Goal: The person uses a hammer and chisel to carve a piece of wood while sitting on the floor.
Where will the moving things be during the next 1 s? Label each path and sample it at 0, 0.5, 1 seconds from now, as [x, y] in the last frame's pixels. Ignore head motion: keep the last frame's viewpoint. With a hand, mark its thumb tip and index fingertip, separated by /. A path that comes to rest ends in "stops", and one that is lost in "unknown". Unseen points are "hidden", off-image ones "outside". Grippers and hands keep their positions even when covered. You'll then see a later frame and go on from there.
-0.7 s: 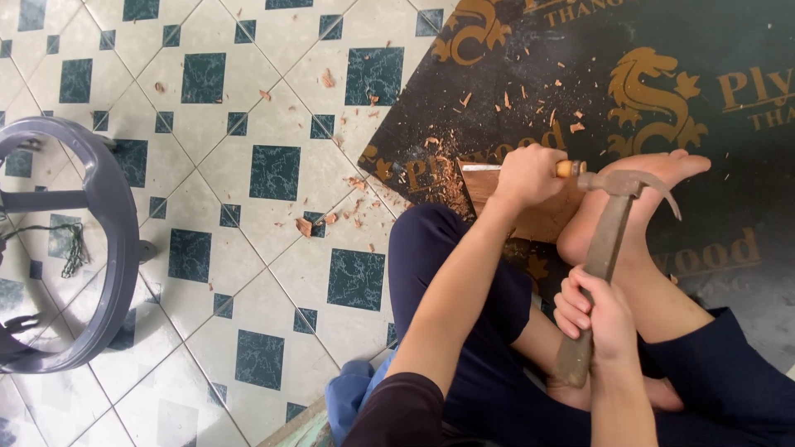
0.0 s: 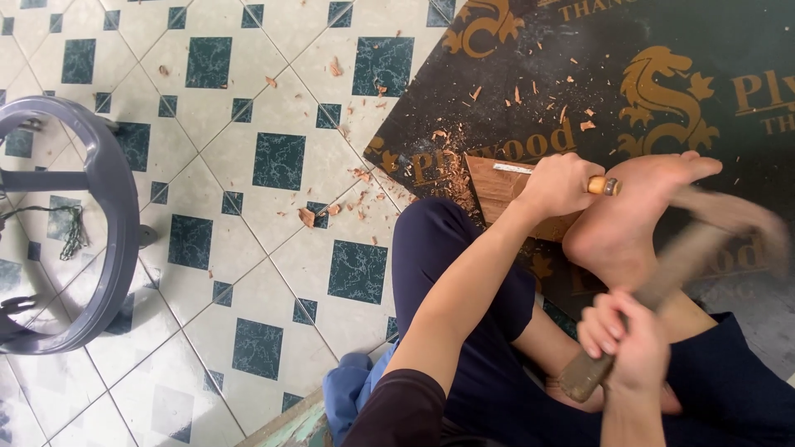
claw hammer with wooden handle: [671, 271] [688, 281] [645, 263]
right hand: [617, 295]/[615, 299] [635, 296]/[630, 296] [616, 288]/[615, 289]

